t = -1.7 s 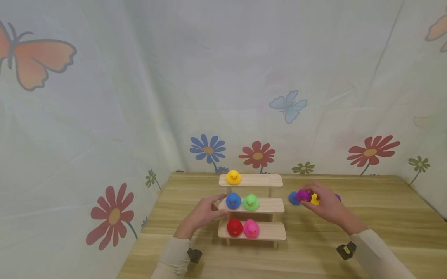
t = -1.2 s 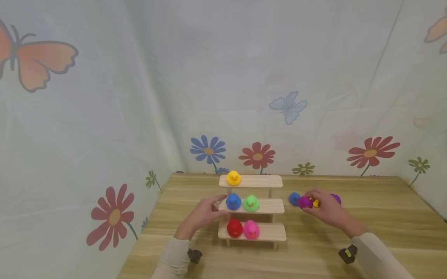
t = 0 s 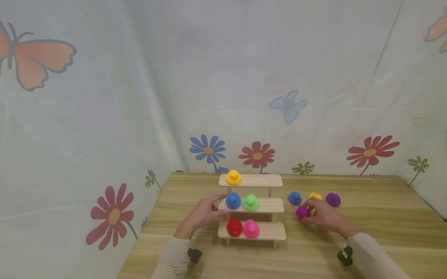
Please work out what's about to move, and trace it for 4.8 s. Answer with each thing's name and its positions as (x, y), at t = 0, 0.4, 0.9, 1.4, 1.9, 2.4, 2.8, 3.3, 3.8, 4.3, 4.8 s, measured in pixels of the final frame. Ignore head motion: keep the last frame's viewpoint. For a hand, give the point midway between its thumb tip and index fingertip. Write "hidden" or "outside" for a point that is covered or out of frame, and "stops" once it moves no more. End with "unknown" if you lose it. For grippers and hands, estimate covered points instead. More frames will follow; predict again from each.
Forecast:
right hand: (295, 213) (294, 214) (294, 215) (293, 214) (293, 214) (295, 212) (293, 207) (286, 205) (274, 203) (258, 205) (247, 202)

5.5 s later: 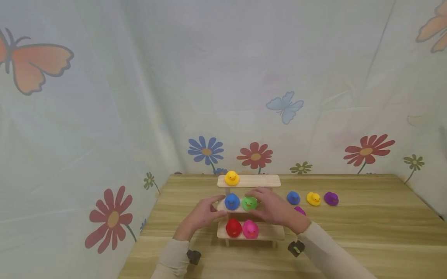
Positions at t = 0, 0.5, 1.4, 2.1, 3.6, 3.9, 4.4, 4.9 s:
green rubber duck: (249, 204) (250, 204) (270, 203) (293, 197) (319, 211) stops
right hand: (241, 203) (243, 204) (263, 201) (287, 197) (311, 208) (312, 209) stops

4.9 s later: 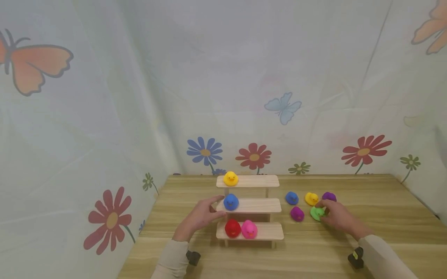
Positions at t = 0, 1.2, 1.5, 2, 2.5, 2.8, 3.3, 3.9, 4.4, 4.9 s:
right hand: (310, 212) (305, 209) (298, 213) (287, 217) (271, 221) (259, 224) (245, 227) (241, 230) (241, 229) (247, 229)

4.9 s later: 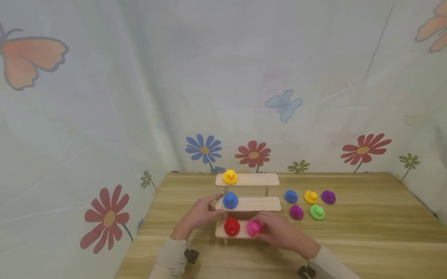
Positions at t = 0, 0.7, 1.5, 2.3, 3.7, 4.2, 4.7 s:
pink rubber duck: (254, 228) (277, 224) (304, 212) (321, 206) (337, 211) stops
right hand: (247, 228) (268, 223) (298, 211) (313, 204) (329, 210) stops

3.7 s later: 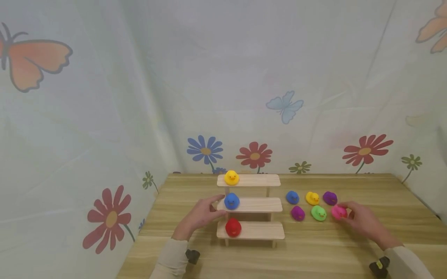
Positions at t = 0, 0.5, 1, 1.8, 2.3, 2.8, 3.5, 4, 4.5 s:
right hand: (330, 211) (332, 213) (332, 213) (331, 207) (313, 203) (298, 203) (278, 197) (268, 196) (262, 195)

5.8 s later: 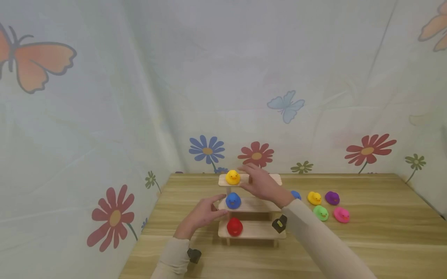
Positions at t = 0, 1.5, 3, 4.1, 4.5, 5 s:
yellow rubber duck: (233, 178) (235, 178) (273, 187) (305, 203) (308, 212) (308, 221)
right hand: (233, 177) (229, 177) (267, 186) (299, 202) (301, 210) (301, 218)

